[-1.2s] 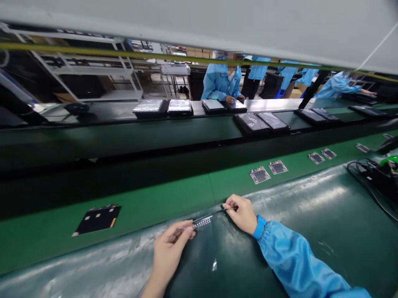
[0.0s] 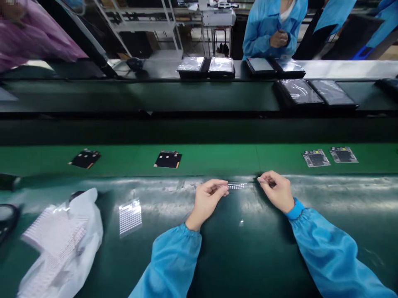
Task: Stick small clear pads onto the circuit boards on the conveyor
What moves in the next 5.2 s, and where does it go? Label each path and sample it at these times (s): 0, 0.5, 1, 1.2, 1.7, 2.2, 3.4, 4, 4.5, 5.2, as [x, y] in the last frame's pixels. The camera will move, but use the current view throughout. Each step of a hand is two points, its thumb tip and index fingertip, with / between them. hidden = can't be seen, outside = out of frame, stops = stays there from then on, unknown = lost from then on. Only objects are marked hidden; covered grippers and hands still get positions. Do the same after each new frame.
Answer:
clear backing sheet with a few rows of small pads: [236, 190] [240, 193] [239, 193] [237, 193] [235, 193] [235, 194] [237, 198] [214, 209] [217, 216] [216, 215]
metal tweezers: [255, 181] [249, 182] [242, 184] [239, 184] [246, 188] [247, 192] [277, 171] [219, 160] [192, 144] [157, 152]
small black circuit board: [169, 160] [169, 160] [169, 160] [169, 160] [169, 160] [169, 160] [169, 160] [206, 160] [222, 157] [244, 153]
left hand: [227, 187]/[227, 185] [231, 193]/[231, 189] [231, 193]/[232, 193] [228, 188]/[230, 191] [231, 194]/[232, 189] [230, 194]/[231, 194] [227, 194]/[228, 193] [205, 205]/[206, 204] [209, 212]/[212, 210] [208, 213]/[212, 211]

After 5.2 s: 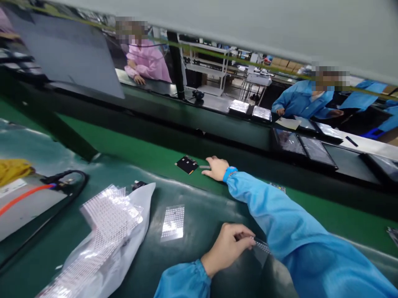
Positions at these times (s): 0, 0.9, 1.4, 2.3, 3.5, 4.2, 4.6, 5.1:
clear backing sheet with a few rows of small pads: [262, 248] [262, 245] [277, 234] [278, 238] [280, 237] [275, 234] stops
metal tweezers: [206, 167] [250, 170] [308, 207] [293, 222] [297, 221] [323, 192] [325, 194] [332, 197]
small black circuit board: [187, 165] [260, 174] [305, 194] stops
left hand: [253, 242]/[256, 243] [249, 236]/[252, 238] [266, 227]/[267, 227] [268, 228]/[269, 234] [269, 227]/[269, 235] [266, 224]/[264, 230] stops
right hand: [199, 173]/[205, 163] [249, 178]/[244, 162] [308, 194]/[294, 207] [282, 221]/[281, 230] [284, 219]/[284, 225] [312, 187]/[316, 191] [314, 188]/[318, 192] [319, 191]/[322, 195]

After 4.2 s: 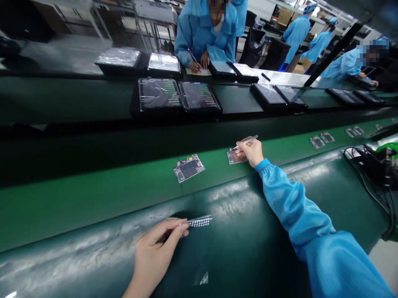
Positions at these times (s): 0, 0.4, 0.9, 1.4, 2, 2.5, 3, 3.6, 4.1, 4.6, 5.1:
metal tweezers: [244, 143] [247, 144] [252, 144] [252, 146] [238, 179] [206, 203] [200, 207] [204, 203] [240, 147] [241, 147] [245, 149]
right hand: [234, 142]/[240, 144] [237, 143]/[242, 144] [241, 144]/[245, 145] [251, 146]/[246, 145] [237, 159]/[225, 171] [191, 219]/[193, 216] [189, 223]/[188, 218] [187, 220]/[189, 222] [229, 151]/[235, 148] [229, 151]/[236, 148] [233, 153]/[238, 151]

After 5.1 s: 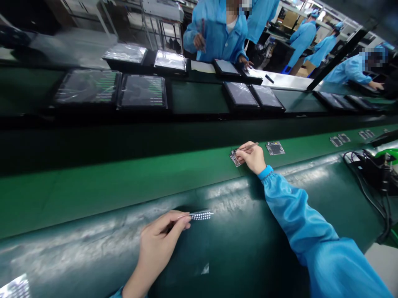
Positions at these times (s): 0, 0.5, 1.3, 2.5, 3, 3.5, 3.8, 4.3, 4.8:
clear backing sheet with a few rows of small pads: [201, 218] [201, 218] [204, 238] hidden hidden hidden [203, 246] stops
metal tweezers: [247, 148] [239, 163] [220, 221] hidden hidden hidden hidden hidden hidden
left hand: [187, 216]/[188, 221] [188, 216]/[189, 221] [194, 244]/[191, 228] [168, 244]/[179, 229] [178, 260]/[182, 267] [166, 272]/[170, 274] [163, 271]/[166, 272] [162, 268]/[167, 268] [162, 269]/[167, 269]
right hand: [236, 152]/[240, 150] [244, 160]/[236, 153] [214, 242]/[210, 218] unknown

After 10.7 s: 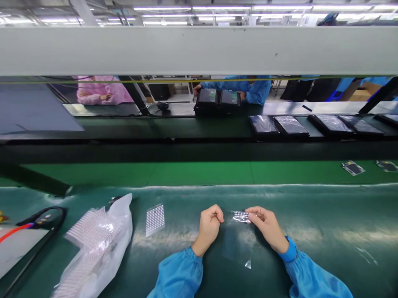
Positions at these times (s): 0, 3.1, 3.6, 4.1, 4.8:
left hand: [217, 223]/[220, 223] [221, 226]/[228, 227] [217, 225]/[222, 225] [216, 221]/[218, 221] [215, 220]/[219, 220]

